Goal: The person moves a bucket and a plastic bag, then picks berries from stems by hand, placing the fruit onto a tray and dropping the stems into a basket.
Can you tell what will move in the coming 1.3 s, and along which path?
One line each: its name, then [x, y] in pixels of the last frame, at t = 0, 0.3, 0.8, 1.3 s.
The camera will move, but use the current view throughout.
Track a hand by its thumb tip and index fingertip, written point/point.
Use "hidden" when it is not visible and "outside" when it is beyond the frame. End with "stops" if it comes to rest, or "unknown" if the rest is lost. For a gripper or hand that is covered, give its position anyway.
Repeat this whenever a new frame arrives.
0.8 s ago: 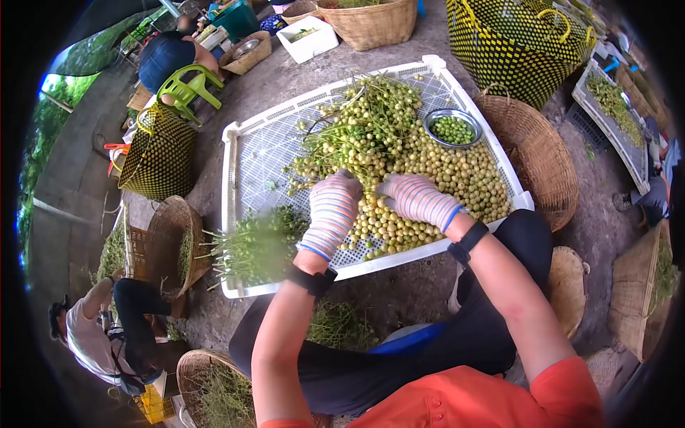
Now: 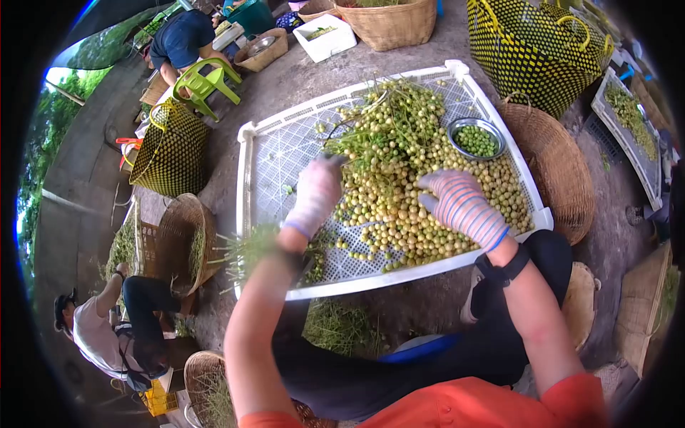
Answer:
branch of yellow-green berries: [369, 128] [379, 114] [385, 107] [396, 118]
left hand: [336, 171]/[344, 160] [342, 140]/[345, 136] [342, 96]/[346, 91] [339, 129]/[349, 121]
right hand: [422, 196]/[425, 186] [425, 209]/[426, 196] [423, 210]/[425, 199] [436, 146]/[449, 111]

